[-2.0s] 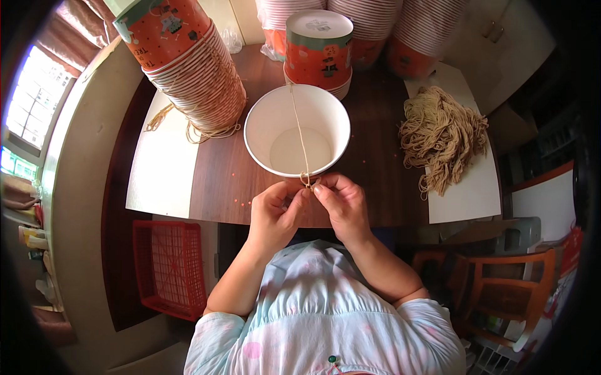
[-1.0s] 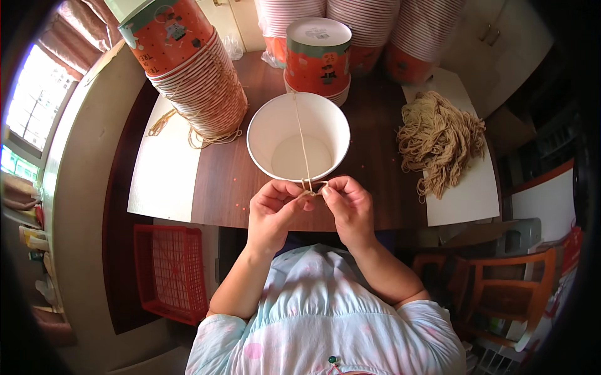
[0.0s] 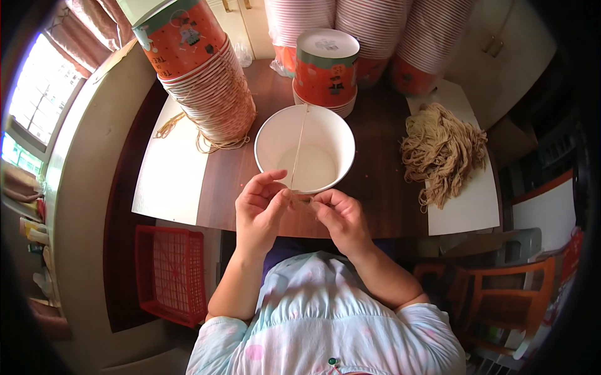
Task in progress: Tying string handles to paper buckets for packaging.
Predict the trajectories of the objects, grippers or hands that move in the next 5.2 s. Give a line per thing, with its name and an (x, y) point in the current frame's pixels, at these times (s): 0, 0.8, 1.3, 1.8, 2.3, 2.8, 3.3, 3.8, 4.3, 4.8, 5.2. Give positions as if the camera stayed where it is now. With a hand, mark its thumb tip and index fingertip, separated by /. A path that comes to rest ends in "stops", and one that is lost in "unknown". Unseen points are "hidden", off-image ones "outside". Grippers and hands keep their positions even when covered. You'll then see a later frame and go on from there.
orange paper bucket: (305, 149) (311, 152) (289, 182) (281, 168) (218, 161) (65, 43) (187, 16) (178, 29) stops
orange paper bucket: (327, 67) (327, 67) (327, 67) (327, 67) (327, 67) (327, 67) (327, 67) (327, 68) (320, 45) (351, 116) (319, 170)
tan twine string: (298, 155) (301, 150) (293, 174) (269, 157) (281, 170) hidden hidden hidden hidden hidden hidden
left hand: (288, 189)/(283, 172) (299, 170)/(276, 169) (314, 128)/(307, 146) (266, 84)/(278, 97) (319, 257)/(317, 241) (71, 73)/(53, 44) (189, 12)/(160, 14) (225, 71)/(179, 52) (329, 115)/(284, 89) (325, 187)/(305, 118) (297, 218)/(295, 210)
right hand: (314, 206)/(312, 209) (305, 205)/(306, 194) (287, 179)/(293, 166) (285, 209)/(290, 210) (297, 142)/(287, 124) outside outside (330, 71)/(335, 56) (310, 35)/(317, 26) (403, 144)/(391, 136) (422, 135)/(423, 135)

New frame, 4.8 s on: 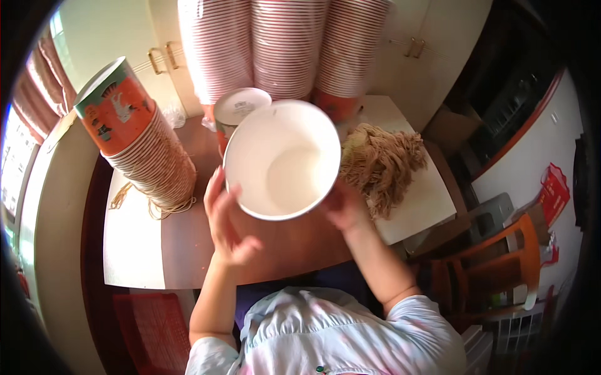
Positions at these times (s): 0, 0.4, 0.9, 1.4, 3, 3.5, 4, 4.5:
orange paper bucket: (283, 160) (261, 221) (265, 226) stops
tan twine string: hidden hidden hidden (341, 106) (201, 151) (302, 197) (296, 229) (291, 215)
left hand: (263, 239)/(232, 182) (252, 267)/(247, 261) (253, 274)/(246, 250) (316, 146)/(306, 128) (190, 91)/(198, 91) (281, 209)/(279, 209) (283, 228)/(275, 239) (265, 208)/(270, 225)
right hand: (335, 174)/(323, 170) (354, 160)/(355, 159) (357, 128)/(357, 127) (375, 56)/(360, 56) (382, 175)/(386, 171) (311, 190)/(310, 188) (310, 225)/(294, 181) (275, 224)/(268, 212)

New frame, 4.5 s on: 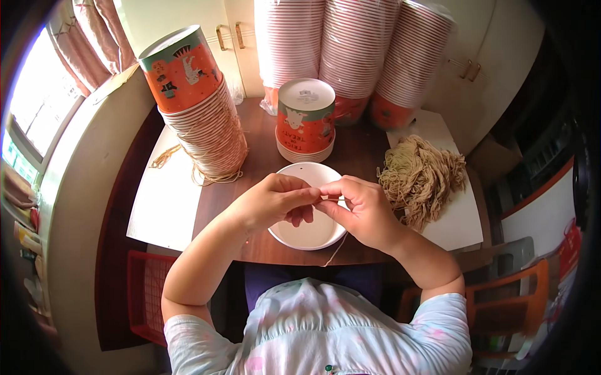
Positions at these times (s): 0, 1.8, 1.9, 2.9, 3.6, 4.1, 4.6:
orange paper bucket: (307, 208) (327, 217) (327, 217) (335, 210) (328, 178) stops
tan twine string: (340, 201) (293, 197) (293, 197) (290, 208) (315, 215) (313, 239) (311, 237)
left hand: (317, 189)/(317, 207) (278, 198)/(283, 195) (278, 198)/(282, 195) (279, 207)/(282, 206) (286, 223)/(289, 224) (310, 225)/(307, 224) (305, 232)/(305, 215)
right hand: (323, 206)/(320, 193) (298, 197)/(299, 200) (297, 198)/(299, 200) (297, 208)/(299, 207) (331, 217)/(335, 210) (302, 258)/(299, 252) (324, 225)/(318, 217)

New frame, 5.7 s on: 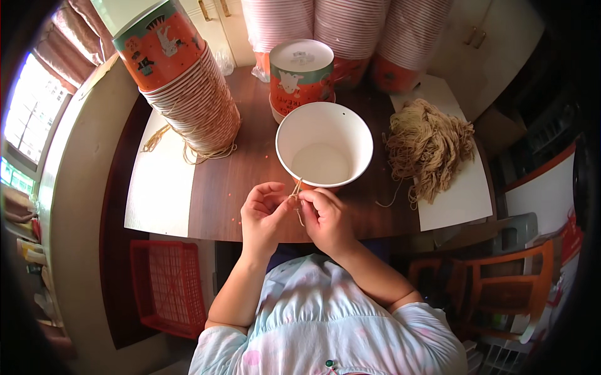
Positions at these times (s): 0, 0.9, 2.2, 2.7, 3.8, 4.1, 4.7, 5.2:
orange paper bucket: (324, 145) (311, 142) (312, 143) (311, 143) (304, 146) (306, 143) (305, 144) (317, 156)
tan twine string: (297, 199) (299, 198) (300, 196) (302, 198) (299, 199) (300, 200) (308, 207) (295, 203)
left hand: (291, 197)/(280, 184) (293, 210)/(292, 200) (289, 208)/(288, 196) (297, 204)/(299, 199) (292, 201)/(297, 202) (284, 205)/(289, 210) (297, 219)/(300, 222) (236, 227)/(236, 226)
right hand: (303, 201)/(304, 193) (305, 198)/(299, 200) (303, 195)/(300, 195) (309, 195)/(304, 196) (307, 197)/(302, 196) (310, 195)/(306, 191) (316, 193)/(316, 187) (365, 178)/(364, 173)

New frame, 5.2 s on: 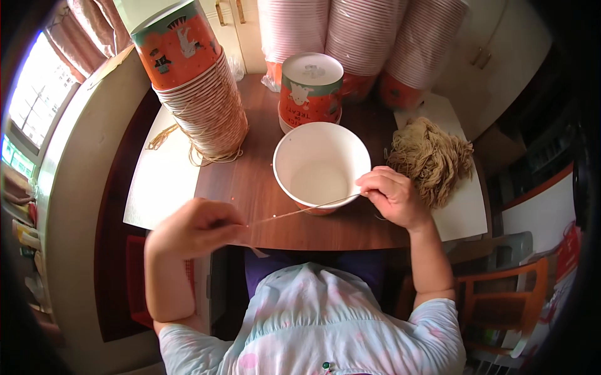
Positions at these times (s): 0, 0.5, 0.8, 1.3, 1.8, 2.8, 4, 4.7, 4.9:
orange paper bucket: (321, 167) (332, 177) (333, 171) (333, 171) (333, 171) (333, 171) (350, 192) (345, 185) (339, 180)
tan twine string: (299, 211) (327, 167) (322, 161) (319, 172) (312, 176) (343, 195) (308, 182) (312, 203) (299, 213)
left hand: (240, 231)/(240, 230) (319, 158)/(309, 168) (298, 169)/(297, 188) (310, 172)/(308, 185) (308, 170)/(314, 191) (291, 157)/(286, 126) (296, 187)/(301, 182) (281, 208)/(281, 208) (277, 214)/(280, 213)
right hand: (366, 191)/(366, 186) (319, 183)/(304, 138) (346, 147)/(344, 157) (307, 181)/(293, 162) (322, 182)/(321, 177) (324, 162)/(324, 160) (311, 181)/(313, 185) (319, 242)/(322, 197) (334, 239)/(336, 219)

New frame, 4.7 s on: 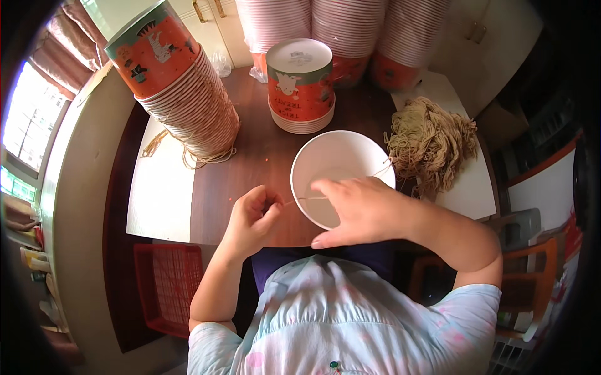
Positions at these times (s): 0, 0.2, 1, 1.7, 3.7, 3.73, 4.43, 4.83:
orange paper bucket: (342, 179) (333, 176) (333, 186) (325, 186) (262, 174) (261, 174) (262, 173) (259, 167)
tan twine string: (311, 198) (297, 211) (290, 203) (335, 187) (272, 173) (271, 173) (269, 175) (261, 172)
left hand: (279, 205)/(279, 206) (274, 214)/(277, 213) (289, 206)/(295, 207) (291, 226)/(288, 220) (276, 229)/(275, 224) (275, 229)/(275, 224) (271, 226)/(269, 222) (271, 224)/(272, 221)
right hand: (320, 240)/(321, 191) (337, 235)/(338, 213) (292, 182)/(293, 164) (314, 241)/(318, 239) (293, 215)/(281, 210) (292, 215)/(280, 211) (293, 211)/(290, 209) (295, 207)/(300, 204)

